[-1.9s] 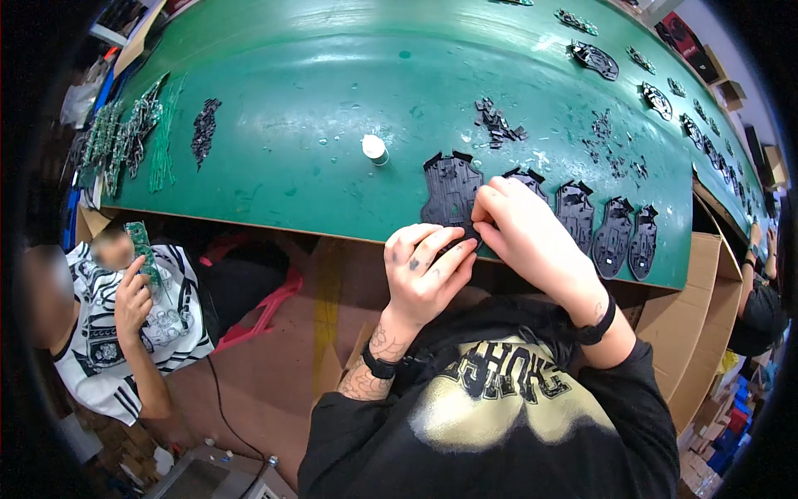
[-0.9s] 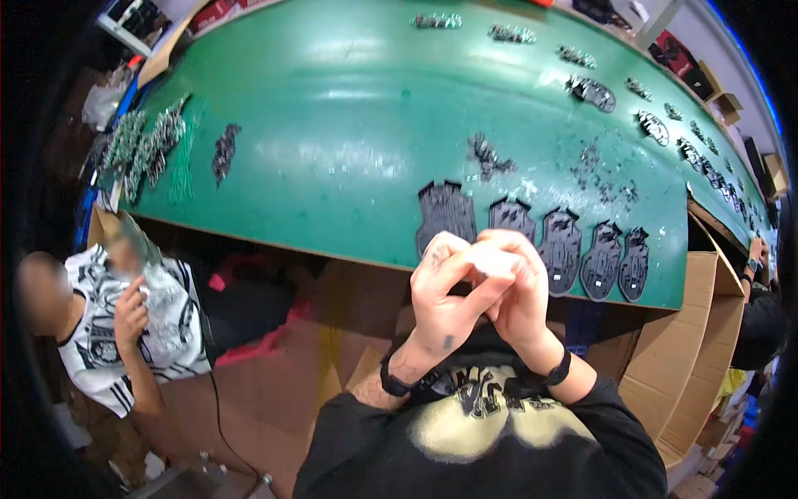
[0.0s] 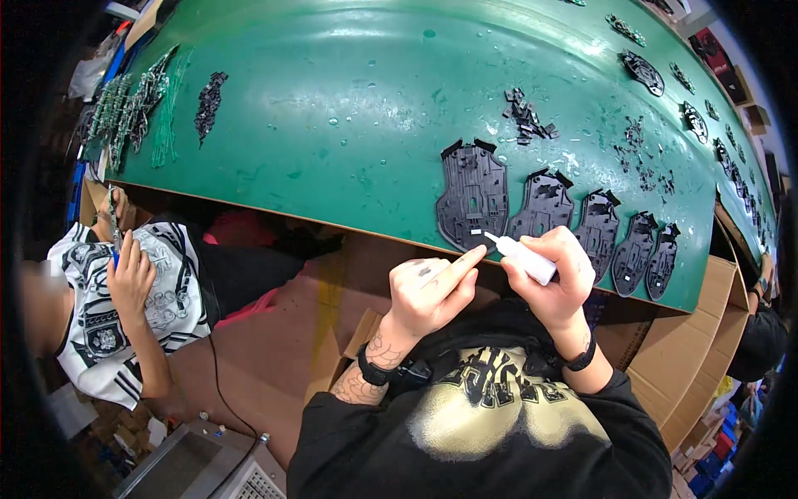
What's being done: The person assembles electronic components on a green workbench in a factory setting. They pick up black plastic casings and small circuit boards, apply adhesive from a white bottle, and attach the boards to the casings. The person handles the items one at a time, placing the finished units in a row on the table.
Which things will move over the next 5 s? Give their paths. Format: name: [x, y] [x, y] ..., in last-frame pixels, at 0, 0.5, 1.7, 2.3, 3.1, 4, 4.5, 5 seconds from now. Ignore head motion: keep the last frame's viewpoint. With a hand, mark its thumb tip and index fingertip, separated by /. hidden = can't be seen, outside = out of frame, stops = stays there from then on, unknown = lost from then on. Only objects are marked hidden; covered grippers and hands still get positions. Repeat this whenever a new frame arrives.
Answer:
white glue bottle: [525, 259] [515, 257] [529, 258] [575, 289] [572, 298] [624, 313] [618, 291] [616, 284]
left hand: [470, 268]/[479, 244] [466, 267]/[476, 244] [467, 267]/[479, 243] [515, 294]/[535, 269] [516, 303]/[532, 280] [521, 307]/[545, 284] [568, 316]/[591, 281] [565, 305]/[584, 266]
right hand: [500, 262]/[525, 241] [491, 260]/[513, 238] [504, 259]/[525, 237] [552, 276]/[578, 271] [537, 283]/[570, 284] [599, 290]/[624, 302] [595, 272]/[617, 277] [593, 261]/[613, 271]

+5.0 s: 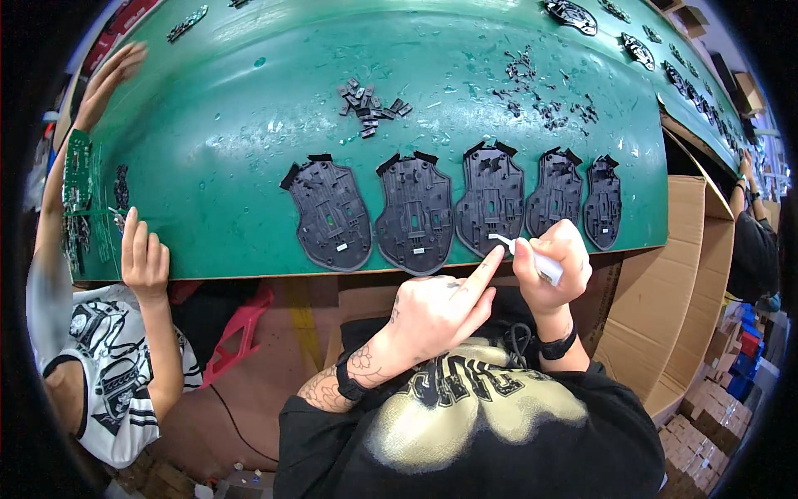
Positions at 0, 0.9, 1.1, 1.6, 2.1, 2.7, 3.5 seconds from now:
white glue bottle: [539, 262] [600, 255] [599, 265] [584, 267] [584, 268] [660, 267] [645, 254]
left hand: [489, 295]/[498, 248] [509, 306]/[530, 255] [524, 307]/[547, 252] [528, 305]/[548, 246] [528, 305]/[549, 247] [565, 317]/[593, 263] [573, 305]/[596, 249]
right hand: [509, 239]/[535, 245] [580, 252]/[598, 240] [575, 265]/[595, 249] [552, 262]/[579, 250] [551, 262]/[577, 250] [634, 251]/[641, 258] [615, 232]/[626, 248]

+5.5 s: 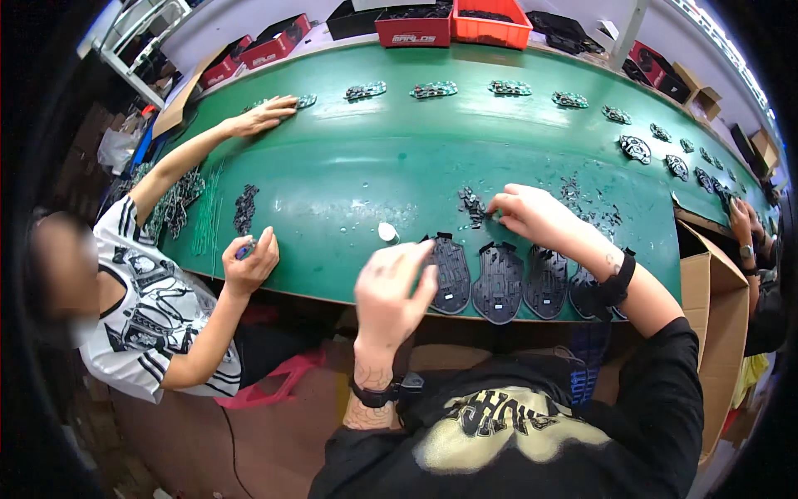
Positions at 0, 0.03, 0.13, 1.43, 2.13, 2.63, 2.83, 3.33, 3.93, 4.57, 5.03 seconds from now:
black plastic mouse casing: [448, 274] [448, 274] [451, 274] [542, 178] [574, 155] [589, 144] stops
black plastic mouse casing: [497, 283] [497, 283] [497, 283] [497, 283] [482, 275] [457, 243] [467, 228] [497, 220] [520, 125] [533, 128] [533, 128]
left hand: [424, 266]/[414, 237] [441, 270]/[437, 238] [444, 262]/[442, 228] [485, 248]/[470, 207] [474, 260]/[468, 235] [445, 239]/[431, 215] [451, 224]/[442, 205] [482, 212]/[477, 189] [513, 192]/[521, 162] [514, 195]/[526, 172] [515, 196]/[528, 179]
right hand: [505, 220]/[503, 217] [507, 220]/[503, 218] [510, 221]/[503, 218] [549, 167]/[542, 160] [545, 127]/[542, 121] [472, 204]/[473, 197] [486, 207]/[488, 202] [506, 206]/[498, 187] [521, 112]/[521, 108] [564, 115]/[565, 112] [592, 140]/[592, 135]

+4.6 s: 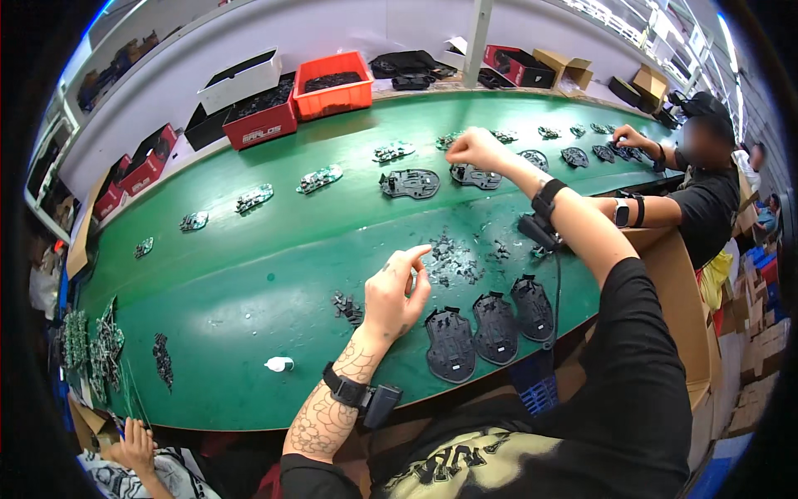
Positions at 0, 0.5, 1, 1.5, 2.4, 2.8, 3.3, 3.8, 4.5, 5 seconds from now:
bunch of green circuit boards: [541, 247] [541, 247] [541, 247] [541, 247] [541, 247] [541, 247] [560, 250] [577, 256] [496, 363] [227, 427]
left hand: [422, 274]/[427, 248] [424, 274]/[432, 253] [426, 276]/[434, 255] [427, 274]/[435, 253] [424, 275]/[433, 255] [422, 277]/[431, 258] [416, 275]/[425, 255] [405, 271]/[414, 252] [500, 372]/[468, 319] [236, 409]/[190, 407]
right hand: [449, 158]/[449, 154] [483, 170]/[482, 164] [484, 172]/[485, 166] [490, 161]/[489, 156] [501, 171]/[493, 167] [524, 209]/[512, 169] [548, 237]/[557, 227] [538, 251]/[548, 239] [481, 359]/[480, 323] [466, 372]/[458, 331]

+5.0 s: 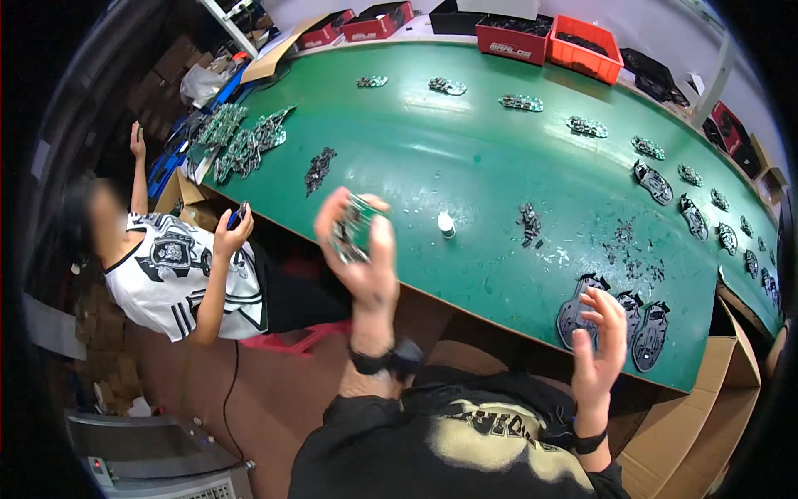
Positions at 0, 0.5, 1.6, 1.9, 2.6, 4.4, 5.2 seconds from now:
black plastic mouse casing: [579, 312] [579, 312] [579, 312] [571, 319] [576, 312] [608, 175] [609, 170]
black plastic mouse casing: [627, 314] [627, 314] [627, 314] [627, 314] [627, 314] [627, 314] [607, 329]
bunch of green circuit boards: [355, 228] [285, 160] [275, 177] stops
left hand: [379, 219]/[340, 190] [302, 163]/[276, 144] [575, 313]/[592, 275] [570, 309]/[583, 279] [557, 297]/[558, 274] [591, 172]/[587, 152] [621, 316]/[626, 293]
right hand: [575, 331]/[596, 291] [665, 353]/[664, 342] [559, 229]/[555, 221] [539, 249]/[534, 243] [609, 289]/[601, 275] [684, 236]/[679, 232] [690, 233]/[686, 228]

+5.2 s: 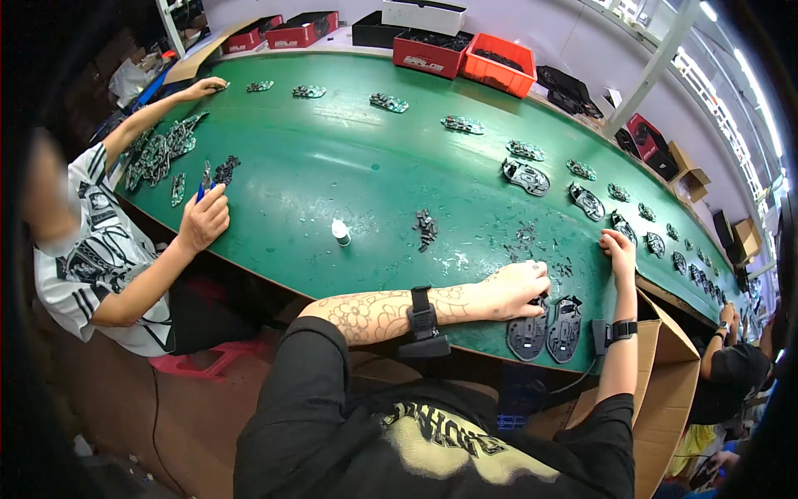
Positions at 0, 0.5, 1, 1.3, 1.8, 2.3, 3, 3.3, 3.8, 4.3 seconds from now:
black plastic mouse casing: [527, 328] [529, 315] [528, 306] [532, 247] [533, 252] [494, 157] [466, 158] stops
black plastic mouse casing: [564, 329] [564, 329] [564, 329] [564, 329] [564, 329] [564, 329] [564, 329] [556, 329] [552, 300] [550, 269]
left hand: [541, 315]/[543, 293] [549, 299]/[545, 289] [543, 292]/[548, 273] [535, 241]/[531, 221] [537, 242]/[534, 217] [532, 322]/[534, 314] [529, 312]/[527, 305] [534, 302]/[535, 302] [545, 293]/[552, 263] [536, 265]/[525, 234]
right hand: [607, 235]/[604, 231] [458, 231]/[462, 225] [443, 229]/[448, 222] [544, 231]/[546, 226] [550, 254]/[550, 242] [505, 152]/[505, 147] [521, 155]/[523, 148] [566, 316]/[573, 292] [555, 277]/[560, 248] [438, 260]/[438, 251]

